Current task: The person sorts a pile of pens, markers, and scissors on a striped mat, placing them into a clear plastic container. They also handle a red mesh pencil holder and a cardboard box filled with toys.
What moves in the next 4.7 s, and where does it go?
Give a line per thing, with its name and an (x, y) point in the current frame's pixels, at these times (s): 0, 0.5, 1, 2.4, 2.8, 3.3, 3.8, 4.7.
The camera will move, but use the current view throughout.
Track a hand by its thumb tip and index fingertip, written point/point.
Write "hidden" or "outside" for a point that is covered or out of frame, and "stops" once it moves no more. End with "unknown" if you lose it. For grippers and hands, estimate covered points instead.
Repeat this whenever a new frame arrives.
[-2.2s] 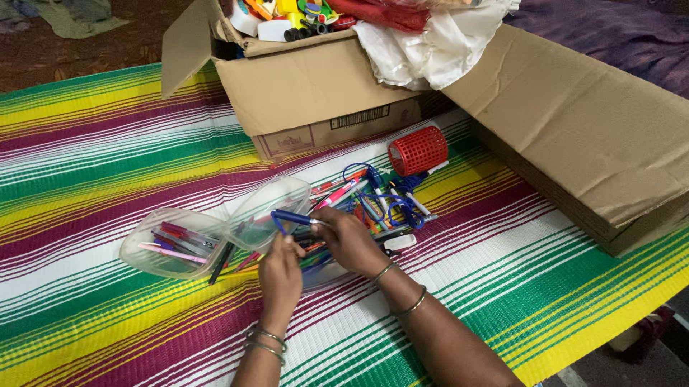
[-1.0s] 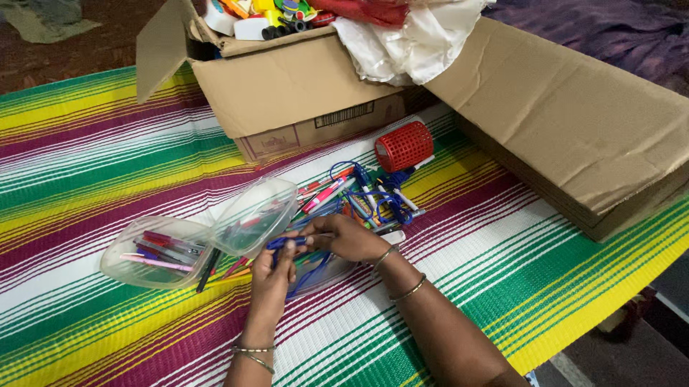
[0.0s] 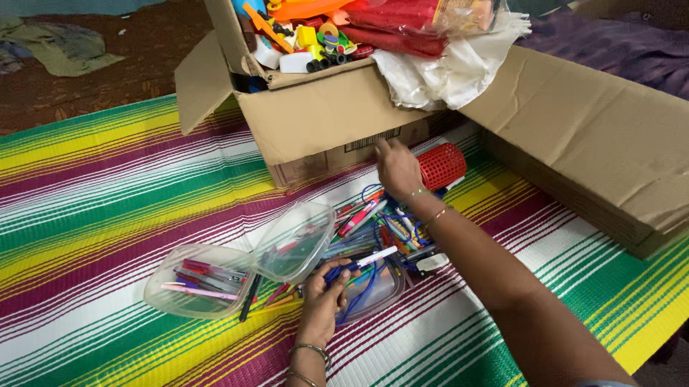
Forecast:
blue and white pen with blue cord: (358, 263) (362, 262) (362, 261) (367, 237) (368, 267) (374, 263) (374, 258) (375, 276)
left hand: (348, 272)/(350, 264) (351, 273)/(353, 265) (349, 271)/(351, 264) (368, 280)/(361, 264) (354, 267)/(344, 266) (361, 274)/(362, 263) stops
right hand: (382, 156)/(379, 146) (366, 23)/(368, 15) (353, 45)/(351, 39) (372, 246)/(364, 239) (386, 270)/(374, 258) (387, 265)/(376, 251) (391, 264)/(381, 246) (400, 281)/(388, 271)

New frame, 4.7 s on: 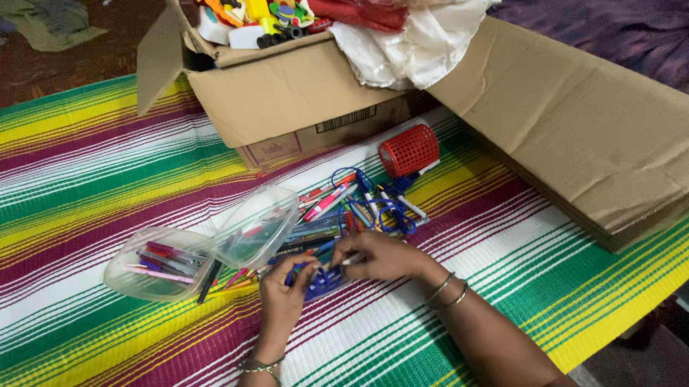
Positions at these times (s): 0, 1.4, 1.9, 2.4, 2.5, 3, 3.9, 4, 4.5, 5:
blue and white pen with blue cord: (323, 270) (337, 275) (335, 273) (331, 259) (333, 271) (317, 286) (319, 239) (320, 239) (316, 254) (315, 256)
left hand: (313, 267)/(313, 259) (325, 275)/(327, 266) (324, 270)/(324, 266) (326, 273)/(324, 269) (327, 272)/(322, 272) (309, 264)/(321, 265) (315, 268)/(313, 262) (314, 267)/(311, 259) (312, 263)/(297, 258) (310, 264)/(301, 257)
right hand: (344, 276)/(336, 265) (354, 270)/(345, 267) (354, 276)/(346, 266) (339, 263)/(340, 253) (344, 271)/(346, 262) (338, 285)/(325, 271) (323, 248)/(331, 239) (323, 249)/(333, 240) (322, 263)/(323, 250) (322, 267)/(318, 253)

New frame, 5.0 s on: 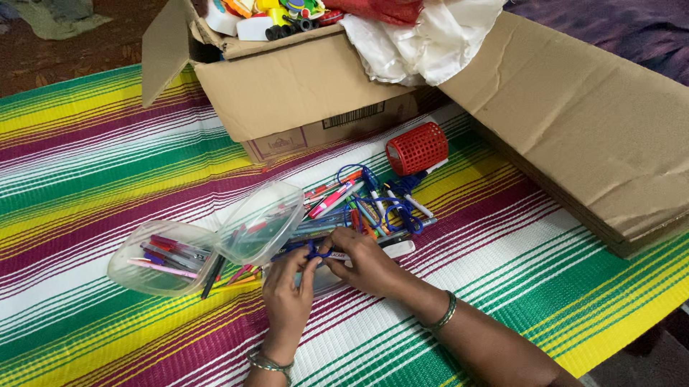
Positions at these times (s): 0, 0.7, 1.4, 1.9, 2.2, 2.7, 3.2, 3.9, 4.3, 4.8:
blue and white pen with blue cord: (321, 253) (321, 253) (320, 261) (327, 251) (314, 233) (320, 222) (340, 203) (334, 213) (314, 193) (270, 237)
clear plastic container: (259, 221) (259, 221) (259, 221) (259, 221) (259, 221) (259, 221) (259, 221) (258, 228) (267, 222) (284, 229)
left hand: (315, 260)/(306, 253) (314, 261)/(307, 254) (321, 269)/(316, 257) (321, 262)/(318, 254) (307, 258)/(314, 249) (321, 260)/(325, 260) (328, 267)/(331, 268) (241, 255)/(216, 257) (251, 253)/(241, 259) (251, 253)/(253, 247)
right hand: (328, 265)/(324, 249) (324, 260)/(318, 246) (322, 264)/(319, 253) (326, 251)/(321, 241) (331, 240)/(321, 222) (341, 229)/(326, 232) (359, 209)/(347, 200) (355, 218)/(344, 215) (339, 193)/(331, 181) (305, 231)/(290, 222)

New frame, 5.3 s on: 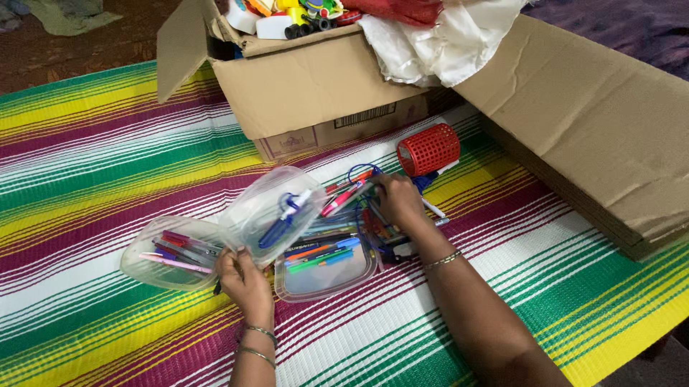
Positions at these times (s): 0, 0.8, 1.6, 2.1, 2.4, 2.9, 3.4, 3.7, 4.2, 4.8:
blue and white pen with blue cord: (381, 181) (341, 211) (311, 245) (320, 229) (392, 171) (438, 150) (435, 154) (450, 149) (450, 148) (314, 251)
clear plastic container: (273, 213) (261, 206) stops
pink and white marker: (343, 198) (343, 198) (343, 198) (343, 198) (298, 245) (290, 241) (305, 231) (313, 222) stops
slim white pen: hidden hidden hidden hidden hidden (316, 248) (319, 248) (299, 238) (278, 229) (276, 234)
left hand: (243, 249)/(248, 253) (288, 249)/(254, 227) (293, 247)/(284, 222) (319, 257)/(319, 238) (288, 247)/(286, 231) (306, 257)/(291, 236) (296, 249)/(292, 236) (283, 252)/(279, 244) (272, 245)/(270, 237) (298, 247)/(296, 224)
right hand: (375, 189)/(370, 182) (347, 216)/(343, 206) (314, 256)/(313, 240) (334, 229)/(323, 241) (399, 175)/(384, 190) (439, 157)/(421, 165) (436, 159)/(418, 165) (451, 156)/(432, 159) (446, 158)/(427, 161) (322, 254)/(324, 262)

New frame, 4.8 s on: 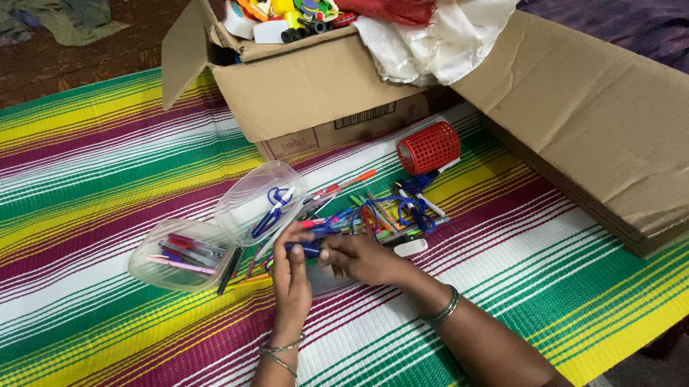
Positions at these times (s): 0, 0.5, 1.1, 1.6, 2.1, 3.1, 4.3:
blue and white pen with blue cord: (313, 250) (312, 235) (328, 252) (327, 242) (330, 239) (346, 272) (337, 246)
left hand: (297, 247)/(296, 224) (306, 254)/(305, 241) (328, 259)/(325, 258) (332, 260)/(329, 265) (332, 257)/(333, 264) (332, 260)/(332, 263) (336, 261)/(337, 257)
right hand: (321, 254)/(323, 262) (317, 247)/(316, 246) (348, 255)/(336, 247) (339, 248)/(332, 235) (344, 245)/(336, 235) (364, 254)/(354, 256) (349, 240)/(347, 241)

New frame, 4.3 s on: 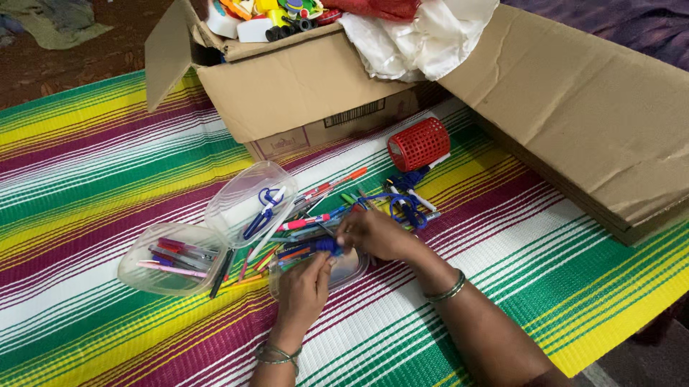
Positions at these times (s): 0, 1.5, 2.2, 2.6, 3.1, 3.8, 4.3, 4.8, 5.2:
blue and white pen with blue cord: (327, 245) (316, 236) (321, 250) (314, 237) (317, 237) (326, 253) (314, 253) (304, 228) (266, 218)
clear plastic container: (251, 204) (251, 204) (251, 204) (251, 204) (251, 204) (251, 204) (251, 204) (251, 204) (243, 217)
left hand: (327, 261)/(328, 257) (307, 252)/(305, 249) (293, 251)/(293, 241) (307, 254)/(301, 250) (300, 252)/(297, 244) (308, 255)/(310, 246) (308, 252)/(309, 244) (265, 246)/(255, 236) (270, 257)/(241, 241)
right hand: (340, 239)/(338, 240) (327, 237)/(329, 233) (336, 239)/(335, 243) (332, 229)/(328, 235) (331, 232)/(333, 235) (338, 242)/(339, 245) (321, 246)/(323, 244) (337, 213)/(334, 209) (280, 192)/(278, 189)

